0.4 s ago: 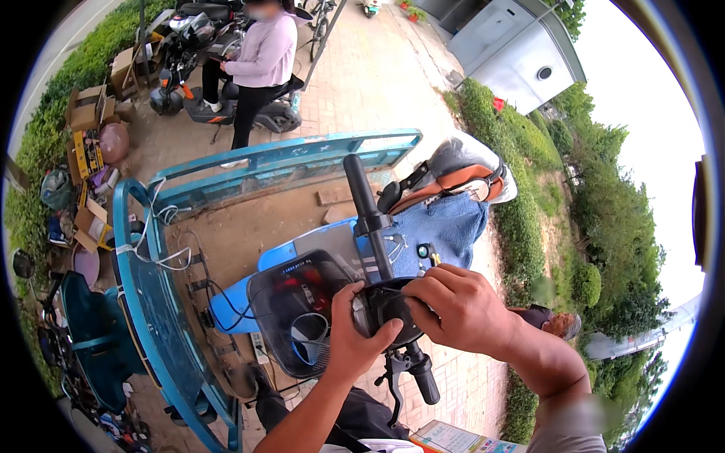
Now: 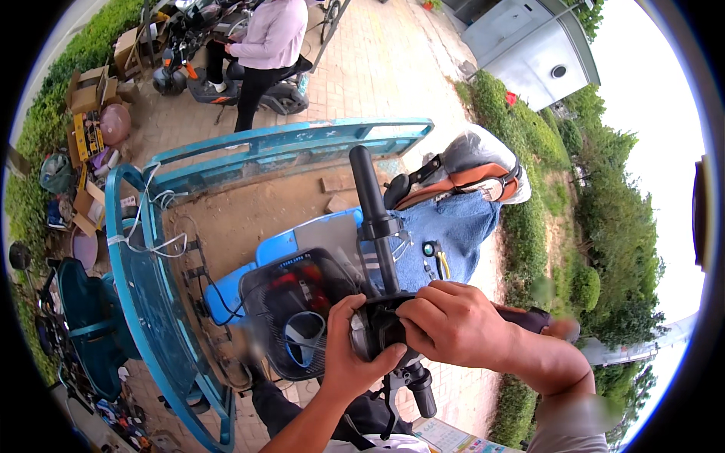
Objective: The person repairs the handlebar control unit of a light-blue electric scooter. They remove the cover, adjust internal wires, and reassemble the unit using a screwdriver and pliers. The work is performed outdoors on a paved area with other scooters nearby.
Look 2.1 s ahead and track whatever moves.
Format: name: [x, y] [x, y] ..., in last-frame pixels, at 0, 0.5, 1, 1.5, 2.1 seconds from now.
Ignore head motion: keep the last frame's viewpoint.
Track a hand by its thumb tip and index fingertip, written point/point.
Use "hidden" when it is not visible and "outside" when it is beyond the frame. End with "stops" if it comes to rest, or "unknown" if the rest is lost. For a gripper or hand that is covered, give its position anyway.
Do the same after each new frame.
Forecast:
light-blue plastic ring cover: [305, 336] [305, 336] [305, 336] [297, 324] [298, 373]
screwdriver: hidden hidden [430, 442] outside hidden
left hand: [398, 348]/[362, 301] [398, 343]/[364, 297] [357, 361]/[328, 321] [298, 341]/[287, 347] [288, 368]/[274, 361]
right hand: [414, 325]/[412, 315] [402, 337]/[397, 324] outside outside [342, 428]/[343, 412]

